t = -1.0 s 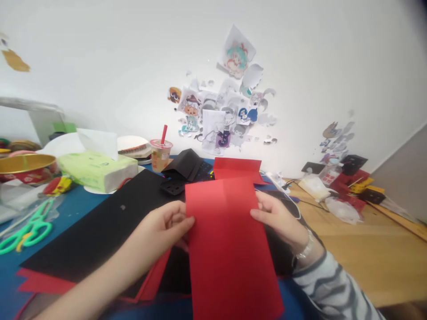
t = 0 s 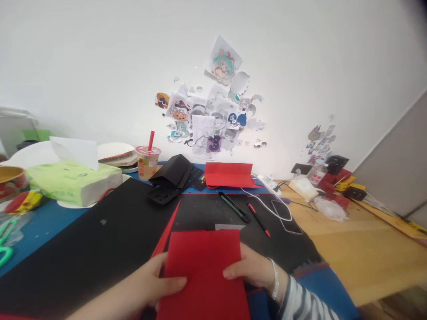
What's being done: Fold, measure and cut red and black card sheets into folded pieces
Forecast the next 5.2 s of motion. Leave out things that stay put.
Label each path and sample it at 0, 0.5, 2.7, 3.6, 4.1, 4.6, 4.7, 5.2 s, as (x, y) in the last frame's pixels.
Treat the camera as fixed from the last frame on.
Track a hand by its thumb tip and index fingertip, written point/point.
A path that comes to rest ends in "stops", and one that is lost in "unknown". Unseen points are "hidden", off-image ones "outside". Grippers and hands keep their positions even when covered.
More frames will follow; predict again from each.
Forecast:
folded red card sheet: (204, 283) (206, 298) (223, 282) (226, 284) (228, 267) (213, 247) (211, 248) (206, 244)
left hand: (191, 280)/(199, 260) (184, 310)/(210, 274) unknown
right hand: (225, 284)/(205, 250) (227, 292)/(205, 283) (254, 280)/(250, 254) (251, 276)/(248, 262) (263, 298)/(263, 265) (239, 259)/(231, 234) (235, 256)/(226, 238) (228, 251)/(224, 235)

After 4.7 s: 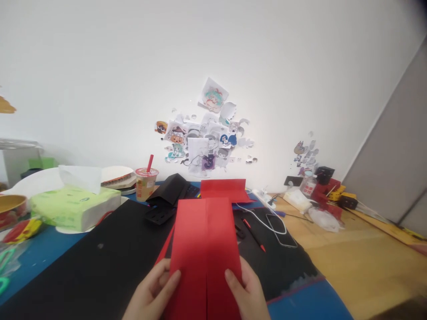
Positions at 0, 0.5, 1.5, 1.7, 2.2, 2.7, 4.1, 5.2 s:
folded red card sheet: (206, 262) (202, 259) (202, 250) (199, 269) (186, 241) (219, 284) (186, 265) (197, 266)
folded red card sheet: (225, 189) (225, 189) (225, 189) (225, 189) (225, 189) (225, 189) (312, 202) (360, 258)
left hand: (182, 273)/(185, 269) (189, 272)/(180, 257) unknown
right hand: (228, 268)/(220, 252) (221, 264)/(218, 250) (229, 267)/(243, 248) (227, 251)/(229, 228) (231, 214)/(225, 222) (259, 270)/(249, 269) (306, 220)/(311, 215) (220, 236)/(212, 233)

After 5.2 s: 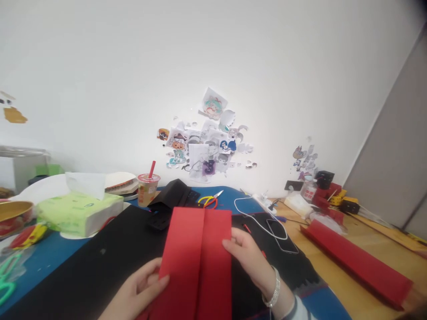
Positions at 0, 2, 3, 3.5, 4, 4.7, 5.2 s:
folded red card sheet: (198, 268) (192, 312) (200, 280) (205, 260) (211, 271) (218, 276) (218, 276)
right hand: (220, 239)/(213, 237) outside unknown

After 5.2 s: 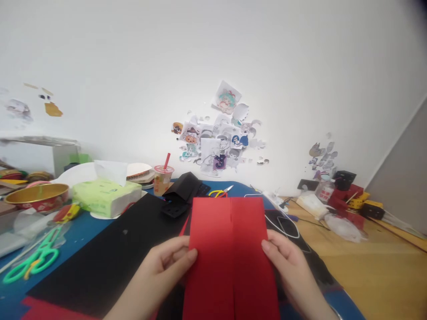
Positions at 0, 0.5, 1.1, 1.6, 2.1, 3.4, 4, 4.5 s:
folded red card sheet: (231, 262) (214, 271) (215, 281) (224, 271) (212, 298) (223, 253) stops
left hand: (202, 252)/(207, 246) (195, 260)/(188, 238) (210, 263)/(210, 254) (209, 258)/(209, 255) outside/(207, 314) (198, 255)/(200, 240) (199, 252)/(193, 230) (197, 255)/(194, 235)
right hand: (259, 241)/(248, 233) (237, 257)/(231, 253) (234, 270)/(224, 255) (253, 264)/(240, 261) outside/(229, 313) (253, 263)/(249, 241) (257, 261)/(253, 237) (261, 257)/(253, 240)

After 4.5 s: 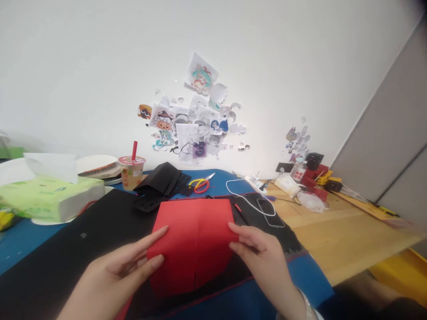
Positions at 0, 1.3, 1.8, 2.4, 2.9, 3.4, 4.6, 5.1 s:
folded red card sheet: (195, 244) (195, 244) (195, 254) (201, 258) (197, 268) (184, 287) stops
left hand: (162, 252)/(163, 230) (150, 265)/(161, 251) (186, 276)/(186, 234) (165, 276)/(191, 255) (179, 272)/(196, 277) (170, 271)/(176, 263) (153, 269)/(140, 285) (152, 263)/(153, 263)
right hand: (233, 243)/(226, 227) (234, 243)/(230, 232) (227, 249)/(218, 249) (224, 246)/(216, 249) (203, 262)/(199, 267) (216, 253)/(213, 268) (224, 266)/(212, 273) (222, 261)/(213, 272)

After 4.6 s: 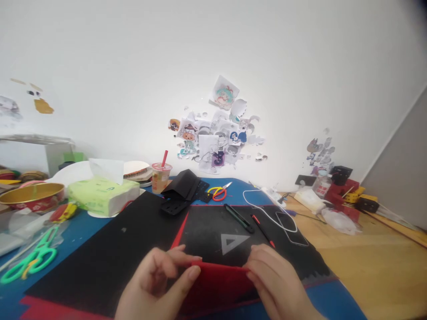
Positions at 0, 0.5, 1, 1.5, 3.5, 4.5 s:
folded red card sheet: (219, 283) (218, 282) (226, 291) (224, 292) (221, 268) (208, 301)
left hand: (192, 263)/(181, 275) (191, 257)/(189, 259) (209, 269)/(198, 281) (202, 266)/(209, 277) (198, 268)/(207, 258) (179, 303)/(199, 290)
right hand: (255, 270)/(243, 276) (253, 265)/(243, 275) (241, 255)/(243, 274) (227, 254)/(228, 265) (244, 262)/(233, 259) (249, 304)/(223, 293)

